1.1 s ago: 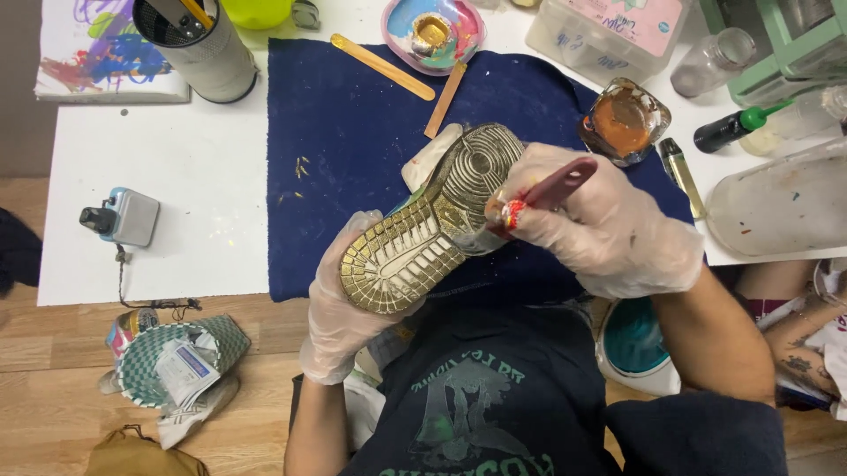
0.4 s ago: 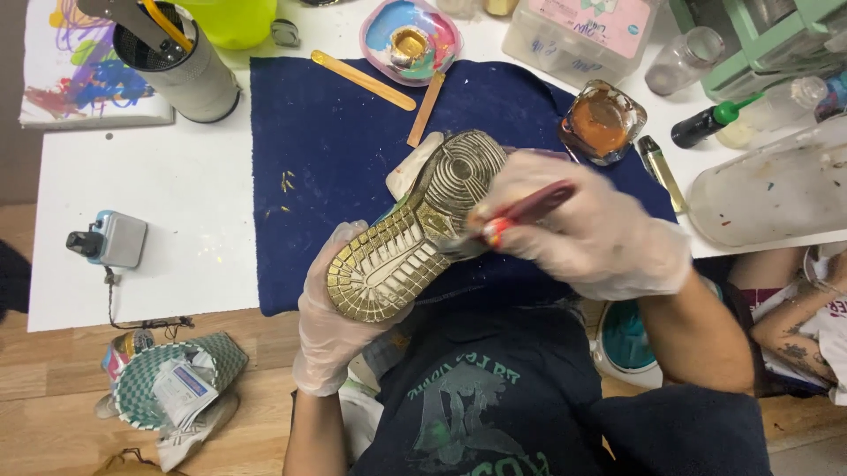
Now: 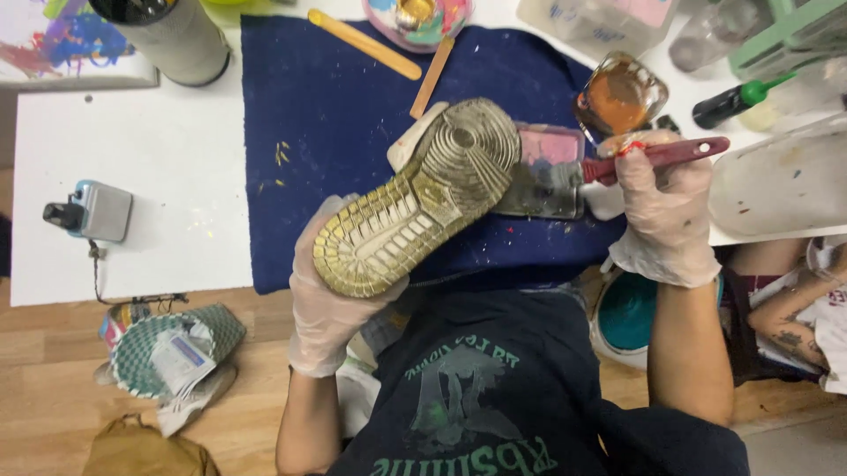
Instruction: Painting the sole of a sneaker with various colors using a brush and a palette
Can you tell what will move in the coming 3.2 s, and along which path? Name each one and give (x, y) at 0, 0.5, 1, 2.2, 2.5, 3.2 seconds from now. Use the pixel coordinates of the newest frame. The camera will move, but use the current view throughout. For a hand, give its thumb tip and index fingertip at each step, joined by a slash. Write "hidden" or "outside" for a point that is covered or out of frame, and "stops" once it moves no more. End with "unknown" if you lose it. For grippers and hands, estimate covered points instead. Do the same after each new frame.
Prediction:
sneaker with gold-painted sole: (418, 201) (404, 189) (403, 187) (417, 194) stops
paintbrush with maroon handle: (627, 163) (595, 170) (562, 149) (599, 135) (580, 148) (554, 157)
left hand: (409, 279)/(336, 205) (385, 258)/(325, 199) (389, 257)/(322, 198) (403, 273)/(330, 200) stops
right hand: (626, 145)/(622, 147) (568, 176)/(570, 175) (549, 145)/(538, 146) (593, 125)/(577, 136) (580, 137)/(567, 144) (550, 154)/(529, 162)

